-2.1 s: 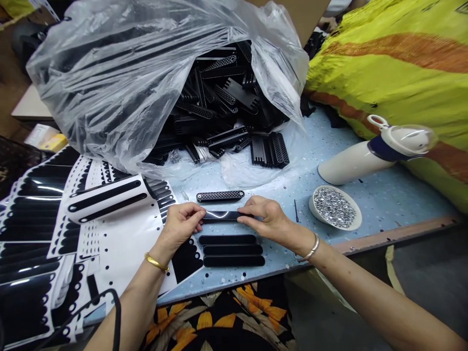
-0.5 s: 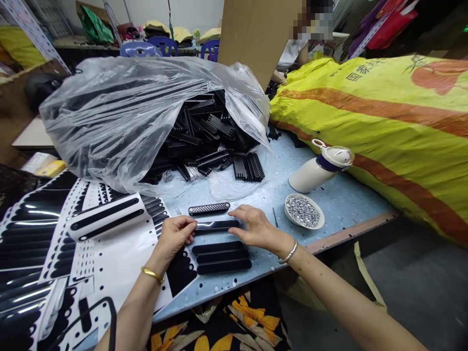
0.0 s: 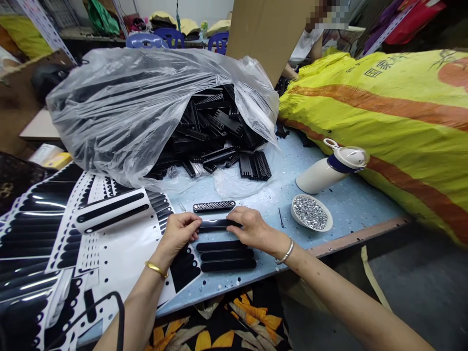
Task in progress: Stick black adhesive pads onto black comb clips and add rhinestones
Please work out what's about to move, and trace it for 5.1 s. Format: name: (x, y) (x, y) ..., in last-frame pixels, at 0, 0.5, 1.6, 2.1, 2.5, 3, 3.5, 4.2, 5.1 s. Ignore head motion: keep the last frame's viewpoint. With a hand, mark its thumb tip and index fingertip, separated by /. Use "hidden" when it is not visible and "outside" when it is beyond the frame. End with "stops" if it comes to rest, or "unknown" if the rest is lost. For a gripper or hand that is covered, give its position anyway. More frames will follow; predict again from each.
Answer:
black comb clip: (218, 225) (220, 226) (220, 225) (220, 225) (220, 226) (221, 225) (219, 225) (217, 227) (207, 235)
left hand: (204, 221)/(202, 224) (204, 221)/(202, 224) (203, 221)/(201, 224) (203, 221)/(201, 224) (203, 221)/(201, 224) (203, 221)/(201, 224) (202, 222)/(201, 225) (202, 222)/(201, 225) (72, 226)/(72, 223)
right hand: (229, 227)/(226, 226) (230, 226)/(233, 223) (240, 219)/(239, 224) (239, 220)/(243, 224) (240, 219)/(243, 225) (242, 216)/(245, 224) (239, 215)/(249, 231) (232, 212)/(238, 221) (203, 234)/(211, 235)

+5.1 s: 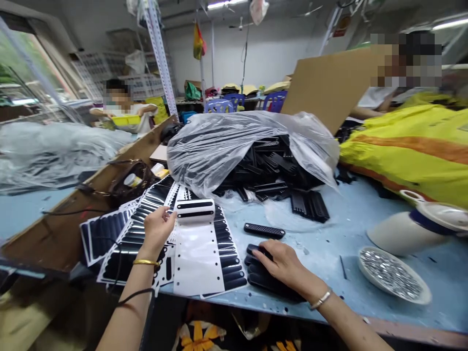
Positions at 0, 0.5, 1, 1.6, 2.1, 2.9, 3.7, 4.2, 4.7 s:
black comb clip: (257, 251) (265, 254) (272, 258) stops
white backing sheet with black pads: (196, 239) (201, 249) (208, 266) (213, 266) (214, 262) (210, 264) (202, 256) (211, 257) (158, 199)
black adhesive pad: hidden hidden hidden (217, 264) (218, 262) (212, 260) (260, 245) hidden hidden
left hand: (175, 211)/(172, 210) (186, 228)/(187, 235) (186, 268)/(191, 255) (199, 265)/(196, 267) (204, 263)/(202, 272) (210, 264)/(209, 273) (184, 248)/(172, 238) (185, 243)/(184, 247) (148, 200)/(138, 196)
right hand: (253, 249)/(260, 256) (243, 241)/(240, 238) (210, 264)/(205, 265) (218, 263)/(209, 263) (215, 267)/(216, 261) (210, 271)/(209, 263) (282, 249)/(281, 244) unknown

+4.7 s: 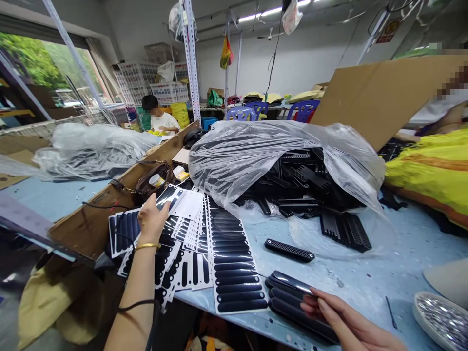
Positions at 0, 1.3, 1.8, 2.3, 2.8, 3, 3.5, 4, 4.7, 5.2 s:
black comb clip: (290, 251) (290, 251) (287, 252) (290, 264) (286, 262) stops
black adhesive pad: hidden (307, 265) (310, 246) (292, 261) (288, 259) stops
left hand: (171, 202)/(161, 197) (296, 253)/(288, 258) (269, 251)/(270, 241) (270, 257)/(272, 249) (273, 257)/(273, 250) (273, 257)/(273, 251) (273, 258)/(272, 251) (274, 259)/(272, 251) (274, 252)/(271, 251) (274, 249)/(270, 252)

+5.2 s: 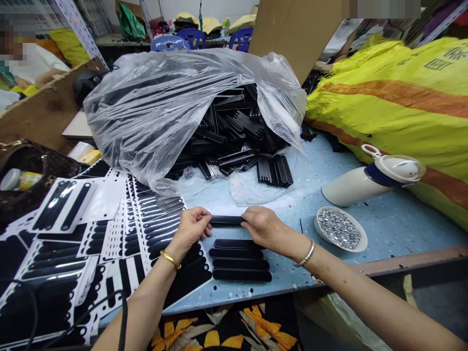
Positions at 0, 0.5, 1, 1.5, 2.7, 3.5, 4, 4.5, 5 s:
black comb clip: (227, 220) (229, 221) (233, 220) (234, 222) (240, 222) (238, 222) (238, 222) (239, 222) (232, 221)
black adhesive pad: (227, 220) (229, 220) (233, 219) (234, 221) (240, 221) (238, 221) (238, 221) (239, 221) (232, 220)
left hand: (214, 215)/(212, 218) (215, 216)/(215, 220) (217, 217)/(215, 220) (216, 217)/(215, 216) (236, 225)/(236, 224) (235, 225)/(236, 223) (236, 224)/(236, 225) (235, 224)/(235, 225) (226, 226)/(227, 220)
right hand: (244, 222)/(245, 226) (244, 223)/(242, 224) (249, 221)/(245, 214) (251, 226)/(250, 215) (247, 218)/(250, 223) (254, 206)/(252, 218) (241, 218)/(246, 223) (244, 211)/(248, 224) (239, 211)/(240, 217)

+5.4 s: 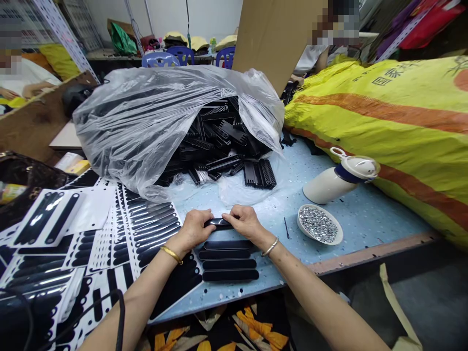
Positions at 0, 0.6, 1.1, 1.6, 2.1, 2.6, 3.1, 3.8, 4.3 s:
black comb clip: (219, 223) (219, 224) (212, 222) (218, 221) (220, 225) (221, 229) (221, 228) (226, 235) (226, 239)
black adhesive pad: (219, 222) (219, 223) (212, 222) (217, 221) (221, 224) (221, 230) (221, 228) (226, 236) (227, 239)
left hand: (213, 227)/(217, 225) (213, 226)/(217, 225) (199, 229)/(206, 212) (203, 227)/(206, 227) (204, 230)/(208, 228) (206, 235)/(211, 232) (206, 234)/(210, 229) (206, 240)/(210, 229) (205, 288)/(210, 230)
right hand: (222, 214)/(230, 223) (217, 216)/(227, 223) (208, 216)/(217, 220) (234, 218)/(232, 218) (238, 219)/(240, 227) (233, 225)/(237, 226) (238, 217)/(244, 229) (251, 234)/(243, 235) (245, 296)/(246, 236)

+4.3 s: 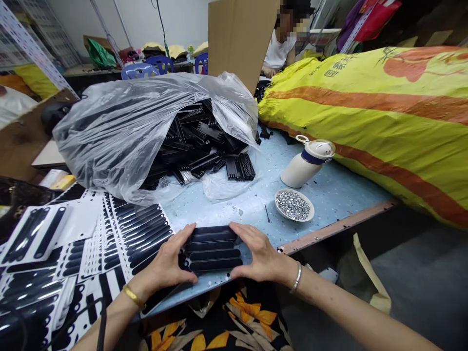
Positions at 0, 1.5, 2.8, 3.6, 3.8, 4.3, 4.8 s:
black comb clip: (212, 237) (205, 217) (208, 219) (208, 223) (202, 224) stops
black comb clip: (212, 230) (199, 204) (206, 212) (206, 215) (200, 216) stops
black comb clip: (210, 246) (204, 226) (209, 226) (208, 230) (203, 232) stops
black comb clip: (214, 254) (214, 232) (210, 232) (208, 238) (203, 241) stops
black comb clip: (216, 264) (217, 241) (217, 241) (209, 247) (203, 253) stops
left hand: (195, 278)/(196, 224) (187, 225)/(178, 242) (187, 218)/(190, 208) (185, 217)/(191, 208) (173, 260)/(175, 237) (104, 304)/(108, 277) (26, 247)/(42, 242)
right hand: (231, 278)/(228, 225) (222, 219)/(230, 220) (229, 200)/(224, 209) (224, 199)/(224, 211) (229, 209)/(230, 214) (158, 291)/(161, 298) (157, 280)/(155, 287)

